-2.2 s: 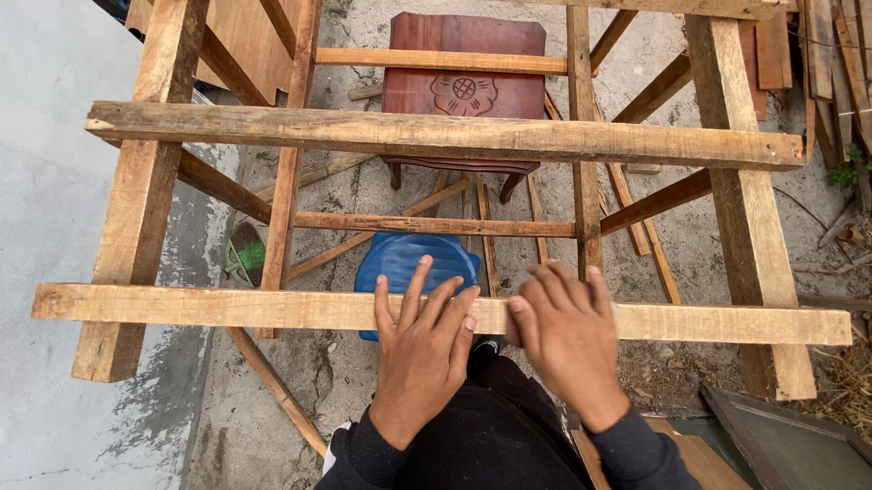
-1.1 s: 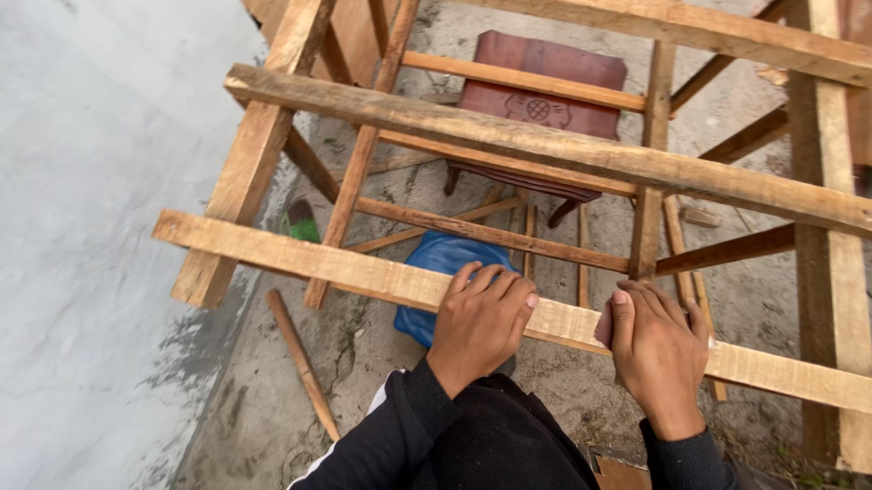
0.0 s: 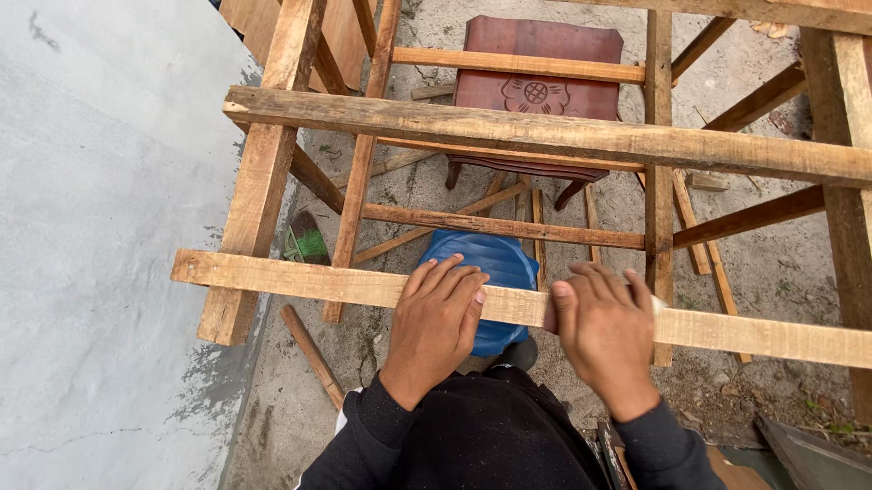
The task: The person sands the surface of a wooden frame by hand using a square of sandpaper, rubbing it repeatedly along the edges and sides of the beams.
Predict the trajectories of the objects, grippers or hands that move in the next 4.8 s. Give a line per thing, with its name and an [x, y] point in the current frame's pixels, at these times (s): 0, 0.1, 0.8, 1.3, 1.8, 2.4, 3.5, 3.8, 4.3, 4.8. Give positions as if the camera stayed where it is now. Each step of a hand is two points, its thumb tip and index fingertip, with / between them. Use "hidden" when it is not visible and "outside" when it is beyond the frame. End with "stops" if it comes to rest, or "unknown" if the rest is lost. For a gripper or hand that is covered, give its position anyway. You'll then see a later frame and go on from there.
reddish-brown square of sandpaper: [550, 313] [517, 306] [537, 306] [487, 298] [492, 309] [396, 297] [381, 287] [354, 288] [288, 277] [240, 262]
left hand: [482, 291]/[484, 275] [477, 285]/[479, 274] [465, 289]/[470, 275] [468, 276]/[465, 267] [458, 272]/[451, 266] [353, 292]/[354, 256] [302, 285]/[317, 246] [291, 287]/[314, 253] [182, 275]/[211, 246] [177, 235]/[209, 214]
right hand: [559, 285]/[565, 285] [534, 283]/[543, 285] [552, 270]/[551, 279] [500, 266]/[506, 270] [497, 278]/[506, 274] [399, 255]/[415, 249] [390, 250]/[406, 252] [358, 258]/[378, 262] [287, 238]/[315, 228] [247, 224]/[281, 218]

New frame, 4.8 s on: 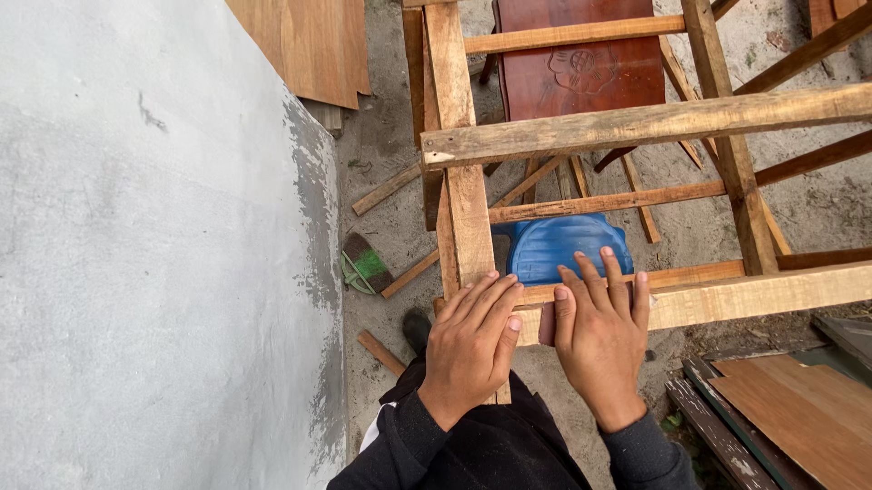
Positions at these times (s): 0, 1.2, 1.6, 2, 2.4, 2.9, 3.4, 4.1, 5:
reddish-brown square of sandpaper: [548, 324] [518, 320] [521, 316] [517, 320] [518, 322] [487, 325] [487, 295] [468, 284] [474, 299]
left hand: [517, 315]/[518, 284] [462, 288]/[499, 283] [481, 300]/[517, 280] [497, 306]/[523, 259] [515, 282]/[533, 267] [535, 257]/[534, 266] [503, 261]/[511, 265] [475, 232]/[509, 241] [478, 235]/[520, 240]
right hand: [560, 284]/[562, 267] [536, 297]/[542, 280] [541, 290]/[556, 272] [541, 296]/[552, 276] [541, 293]/[537, 293] [505, 298]/[520, 286] [511, 284]/[553, 264] [498, 270]/[530, 262] [489, 275]/[497, 291]

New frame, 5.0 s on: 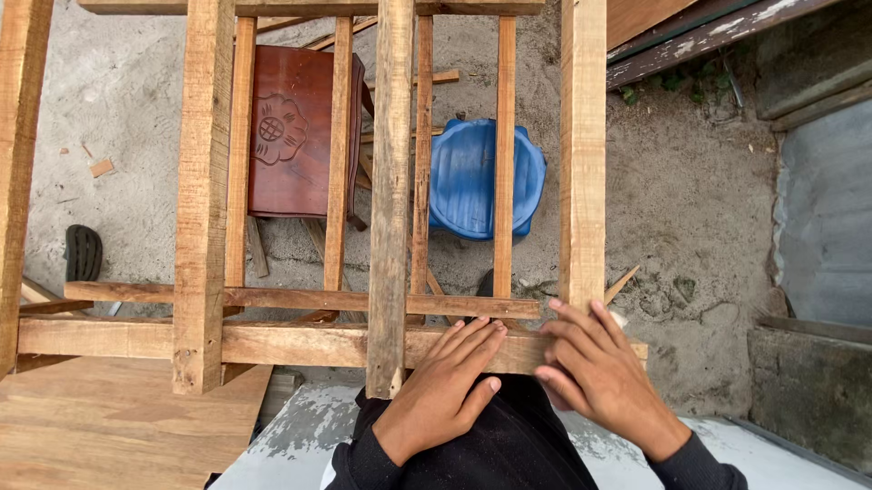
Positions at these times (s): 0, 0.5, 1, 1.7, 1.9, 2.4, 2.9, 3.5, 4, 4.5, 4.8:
reddish-brown square of sandpaper: [559, 392] [454, 351] [498, 332] [517, 350] [519, 351] [532, 348] [501, 329] [403, 296] [391, 328] stops
left hand: [497, 380]/[502, 328] [412, 353]/[427, 323] [405, 343]/[426, 324] [401, 344]/[425, 325] [398, 345]/[421, 328] [396, 340]/[421, 327] [353, 330]/[365, 308] [287, 337]/[302, 313] [208, 317]/[223, 304] [227, 316]/[234, 305] [249, 336]/[255, 323]
right hand: [535, 370]/[548, 358] [463, 318]/[480, 319] [437, 321]/[452, 319] [446, 332]/[466, 324] [446, 341]/[465, 345] [454, 335]/[472, 337] [432, 334]/[447, 330] [335, 340]/[355, 321] [322, 372]/[345, 356] [326, 370]/[343, 355] [317, 354]/[336, 344]

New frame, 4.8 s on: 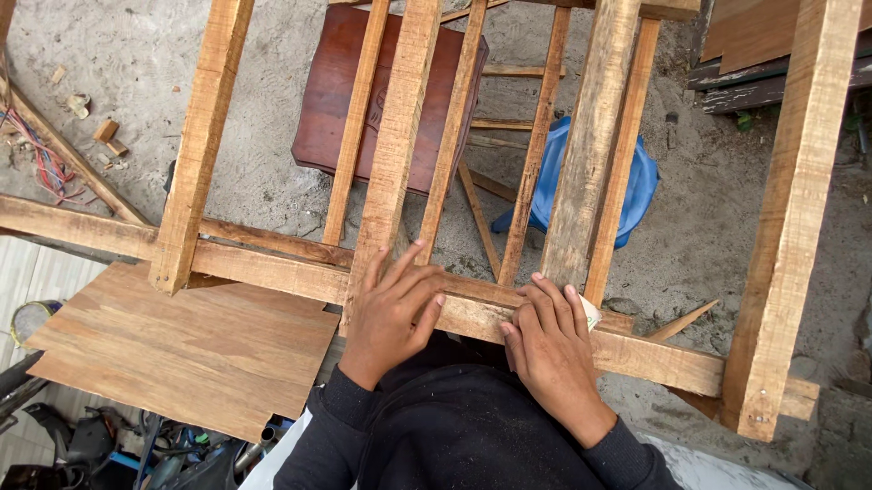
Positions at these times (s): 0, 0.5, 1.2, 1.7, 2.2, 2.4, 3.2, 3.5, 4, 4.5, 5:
reddish-brown square of sandpaper: [589, 313] [577, 300] [573, 298] [500, 301] [512, 309] [507, 308] [483, 287] [466, 304] [437, 333] [453, 338] [506, 328]
left hand: [441, 296]/[442, 285] [487, 318]/[494, 287] [443, 301]/[454, 287] [397, 285]/[408, 280] [400, 293]/[412, 292] stops
right hand: [502, 326]/[517, 320] [492, 309]/[510, 294] [492, 291]/[508, 282] [432, 279]/[445, 279] [451, 286]/[461, 295] [437, 293]/[452, 302] [411, 311]/[432, 281] [435, 270]/[468, 259] [431, 272]/[448, 270] [425, 288]/[448, 285] [441, 256]/[456, 273]

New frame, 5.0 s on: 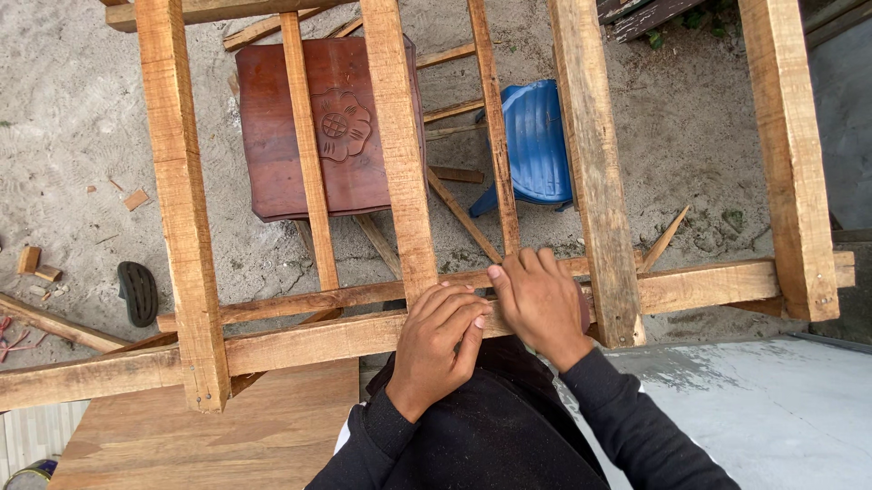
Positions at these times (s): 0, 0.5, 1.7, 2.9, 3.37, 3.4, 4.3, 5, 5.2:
reddish-brown square of sandpaper: [583, 310] [590, 310] [562, 295] hidden hidden hidden hidden hidden hidden
left hand: [481, 318]/[488, 310] [480, 317]/[483, 309] [450, 296]/[462, 289] [401, 291]/[406, 268] [405, 292]/[411, 266] [405, 291]/[411, 265] [383, 294]/[389, 278] [367, 311]/[370, 310] [348, 319]/[357, 315]
right hand: [492, 266]/[506, 276] [508, 252]/[520, 268] [481, 242]/[496, 263] [436, 281]/[448, 290] [449, 269]/[459, 281] [451, 266]/[461, 277] [411, 283]/[421, 281] [398, 291]/[410, 291] [386, 340]/[402, 335]

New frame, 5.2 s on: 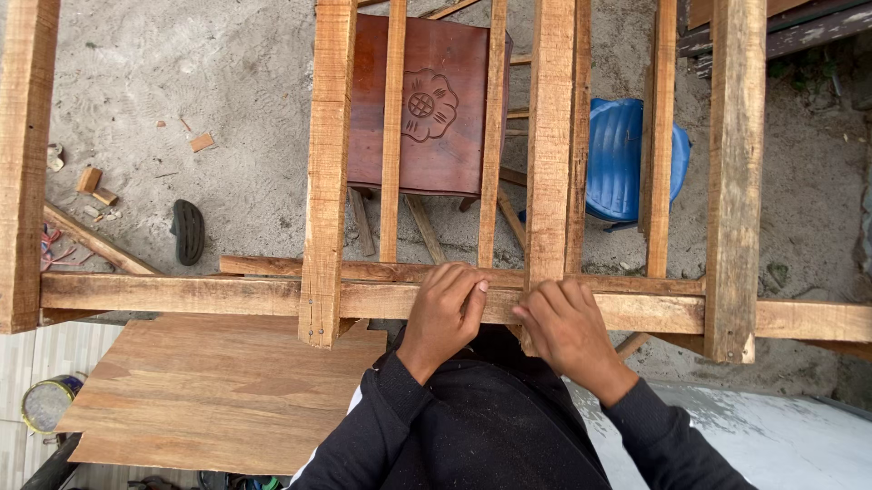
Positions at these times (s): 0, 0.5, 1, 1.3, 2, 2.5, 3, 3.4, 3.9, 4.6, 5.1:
left hand: [483, 284]/[487, 282] [460, 287]/[458, 290] [391, 277]/[397, 273] [358, 264]/[363, 260] [362, 265]/[365, 264] [350, 263]/[358, 263] [345, 261]/[352, 264] [352, 263]/[361, 266] [344, 269]/[353, 265] [267, 255]/[274, 259] [255, 261]/[265, 262]
right hand: [515, 311]/[530, 309] [513, 276]/[529, 276] [464, 257]/[477, 257] [432, 262]/[442, 261] [406, 271]/[419, 266] [422, 261]/[436, 265] [432, 263]/[443, 269] [390, 268]/[403, 271] [378, 265]/[395, 264] [373, 255]/[388, 266] [358, 265]/[361, 272]

